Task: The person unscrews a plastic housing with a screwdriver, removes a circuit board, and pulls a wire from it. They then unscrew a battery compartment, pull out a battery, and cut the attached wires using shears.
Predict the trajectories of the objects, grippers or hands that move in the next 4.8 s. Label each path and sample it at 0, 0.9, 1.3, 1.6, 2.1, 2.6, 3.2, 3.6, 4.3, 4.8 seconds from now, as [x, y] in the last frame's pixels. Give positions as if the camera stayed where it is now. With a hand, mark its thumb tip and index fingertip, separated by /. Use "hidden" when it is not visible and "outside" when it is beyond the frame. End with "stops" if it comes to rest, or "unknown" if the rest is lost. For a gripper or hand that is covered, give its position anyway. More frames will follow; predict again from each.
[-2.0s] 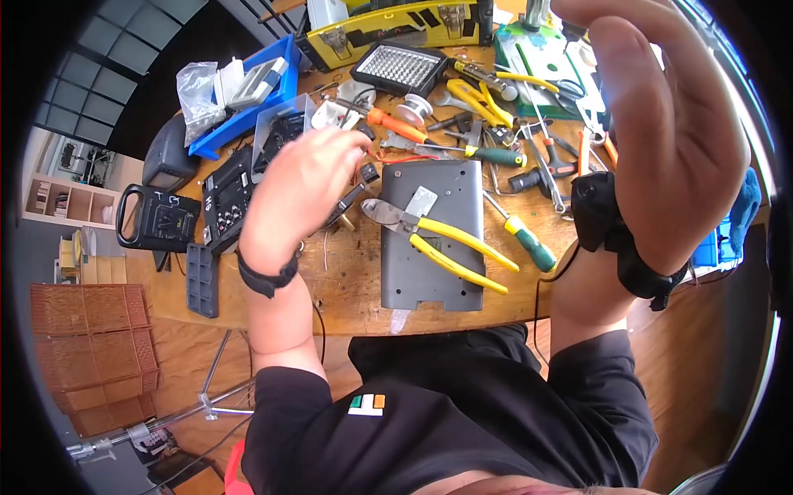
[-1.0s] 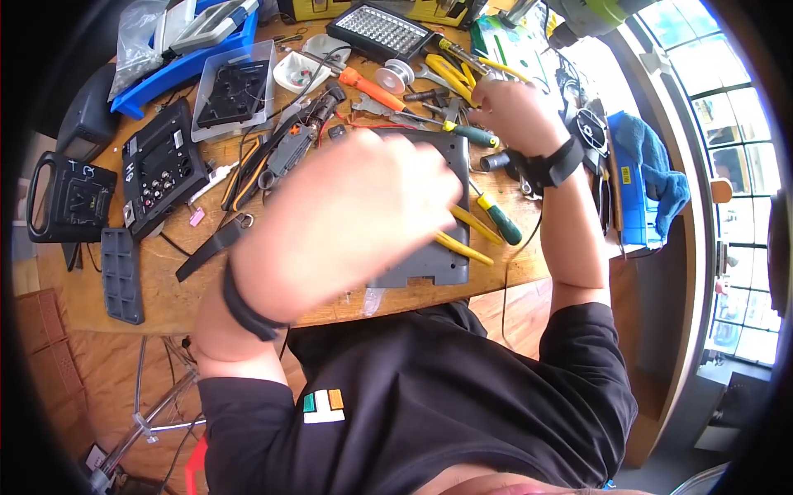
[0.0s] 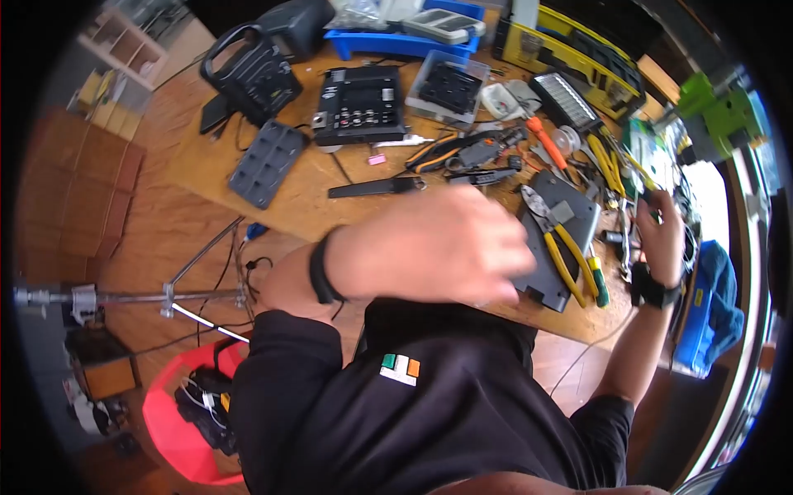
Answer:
large green and yellow screwdriver: [648, 196] [676, 314] [671, 307] [669, 311] [671, 300] [658, 324] [661, 308] [714, 230] [695, 179] [688, 175]
black plastic housing cover: [450, 87] [450, 87] [450, 87] [450, 87] [450, 87] [453, 87] [439, 33] [572, 68] [579, 92] [581, 95]
left hand: [497, 291]/[503, 260] [248, 78]/[230, 71] [250, 78]/[229, 71] [244, 82]/[222, 78] [376, 75]/[381, 59] [429, 101]/[437, 92] [413, 26]/[414, 26] [542, 32]/[557, 35] [558, 43]/[569, 46] [564, 47]/[572, 44]
right hand: [644, 204]/[650, 198] [664, 322]/[669, 313] [657, 316]/[664, 311] [654, 320]/[662, 313] [657, 309]/[665, 302] [646, 330]/[654, 323] [652, 316]/[659, 308] [710, 256]/[723, 237] [705, 212]/[718, 195] [701, 206]/[712, 191]

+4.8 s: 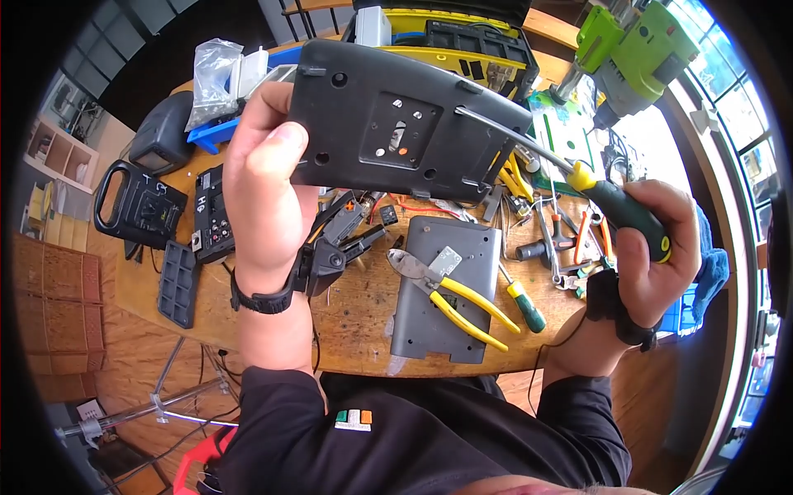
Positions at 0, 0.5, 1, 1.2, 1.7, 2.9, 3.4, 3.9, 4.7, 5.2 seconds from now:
large green and yellow screwdriver: [589, 182] [593, 166] [589, 164] [585, 162] [585, 141] [565, 175] [560, 176] [569, 175] [685, 178] [733, 203]
black plastic housing cover: [403, 127] [485, 143] [477, 157] [436, 112] [392, 106] [404, 111] [402, 115] [401, 119] [449, 172] [543, 247]
left hand: [289, 120]/[308, 101] [424, 243]/[386, 236] [423, 245]/[376, 244] [417, 205]/[368, 199] [355, 166]/[324, 121] [344, 128]/[337, 88] [348, 132]/[341, 92] [351, 131]/[346, 93] [382, 141]/[373, 106] [486, 221]/[507, 213]
right hand: [615, 230]/[637, 189] [572, 190]/[591, 149] [583, 192]/[592, 151] [580, 196]/[610, 152] [588, 182]/[613, 145] [574, 214]/[611, 176] [573, 216]/[608, 175] [578, 211]/[611, 177] [707, 227]/[715, 204] [742, 245]/[735, 218]

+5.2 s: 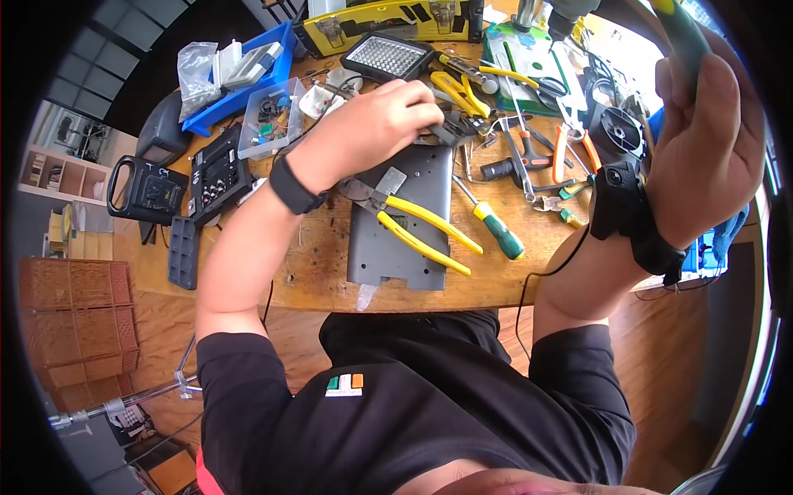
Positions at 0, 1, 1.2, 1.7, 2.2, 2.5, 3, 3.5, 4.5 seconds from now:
large green and yellow screwdriver: [672, 15] [654, 64] [618, 34] [547, 1] hidden hidden hidden hidden [438, 97]
black plastic housing cover: [440, 124] [324, 180] [256, 198] [232, 169] [266, 121] stops
9V battery with white wire: hidden hidden hidden hidden hidden hidden hidden [505, 121] [331, 152]
left hand: [414, 130]/[430, 117] [266, 213]/[281, 196] [220, 249]/[223, 230] [208, 213]/[207, 199] [250, 147]/[251, 135] [282, 137]/[289, 111] [486, 134]/[503, 124] [496, 125]/[509, 111] [335, 175]/[317, 134]
right hand: [712, 64]/[693, 43] [614, 16]/[608, 12] [591, 12]/[582, 9] [603, 12]/outside [640, 12]/[624, 11] [647, 11]/[627, 11] [697, 47]/[670, 45] [702, 58]/[683, 53] [485, 71]/[488, 47]

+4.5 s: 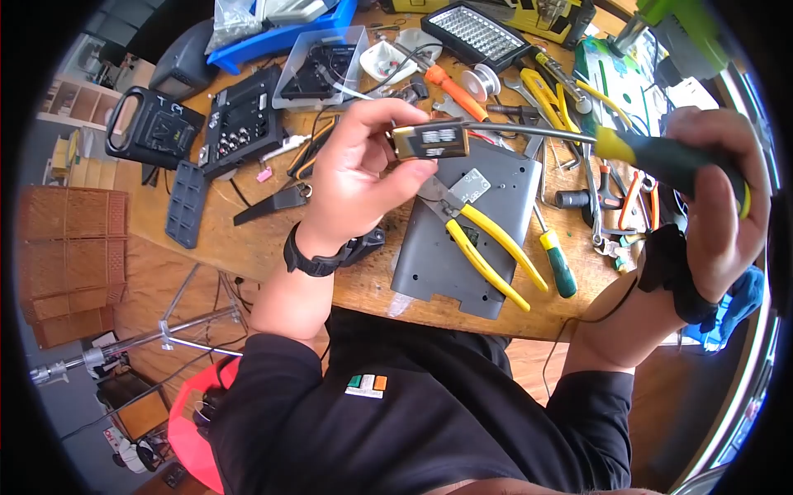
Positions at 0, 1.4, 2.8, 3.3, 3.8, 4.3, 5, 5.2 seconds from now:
large green and yellow screwdriver: [622, 147] [636, 160] [618, 162] [602, 184] [598, 181] [599, 185] stops
9V battery with white wire: [431, 141] [432, 152] [432, 157] [432, 161] stops
left hand: [427, 172]/[416, 111] [427, 182]/[415, 119] [439, 179]/[406, 115] [440, 182]/[413, 134] [438, 177]/[412, 141] [434, 174]/[413, 138] [436, 177]/[413, 140] [436, 182]/[411, 130]
right hand: [707, 176]/[688, 125] [724, 194]/[693, 138] [698, 203]/[672, 138] [670, 229]/[656, 121] [669, 227]/[665, 132] [673, 231]/[672, 145] [675, 225]/[674, 154] [676, 223]/[675, 157]

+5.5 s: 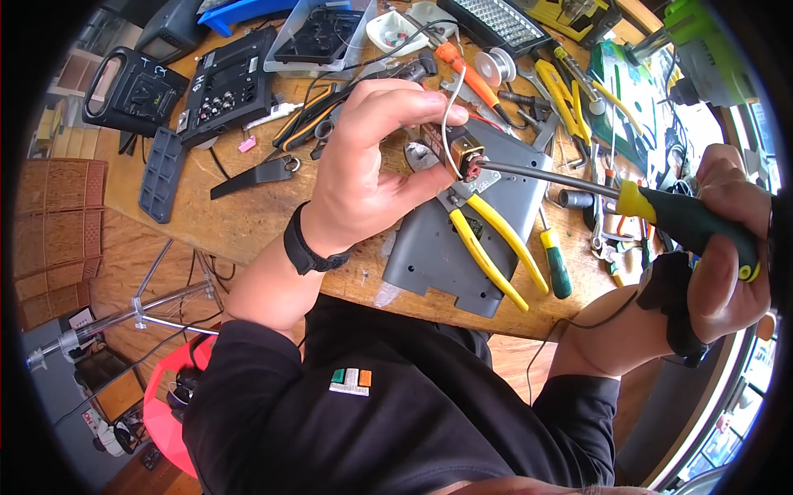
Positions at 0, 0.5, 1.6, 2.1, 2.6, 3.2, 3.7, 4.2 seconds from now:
large green and yellow screwdriver: [642, 202] [640, 200] [648, 178] [633, 196] [645, 182] [635, 178] [660, 169] [640, 169]
9V battery with white wire: [457, 148] [459, 151] [433, 118] [434, 123] [436, 125] [438, 130] [430, 98] [420, 96]
left hand: [453, 168]/[441, 103] [454, 165]/[460, 116] [451, 160]/[435, 86] [445, 159]/[437, 93] [448, 157]/[444, 94] [446, 162]/[446, 101] [435, 139]/[417, 64] [387, 106]/[394, 23]
right hand: [713, 256]/[717, 193] [711, 262]/[716, 196] [712, 276]/[717, 200] [707, 272]/[712, 198] [716, 270]/[719, 191] [708, 247]/[714, 178] [717, 248]/[717, 173] [717, 256]/[720, 175]

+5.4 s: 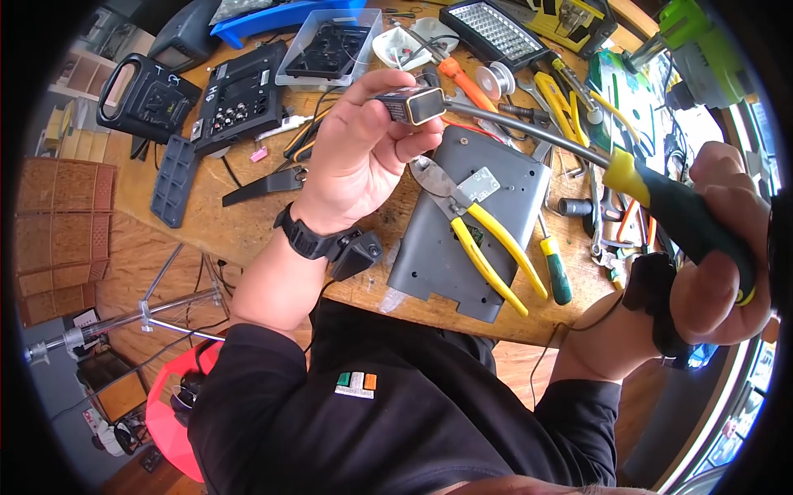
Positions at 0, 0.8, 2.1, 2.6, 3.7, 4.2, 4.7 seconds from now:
large green and yellow screwdriver: [631, 178] [727, 246] [737, 185] [708, 150] [609, 149] [587, 161] [576, 160]
9V battery with white wire: [414, 105] [395, 130] [480, 156] [475, 154] [461, 142] [467, 147] [467, 148]
left hand: [355, 103]/[404, 74] [384, 146]/[380, 87] [472, 169]/[476, 141] [467, 167]/[469, 137] [453, 159]/[450, 124] [453, 161]/[455, 127] [454, 161]/[456, 128]

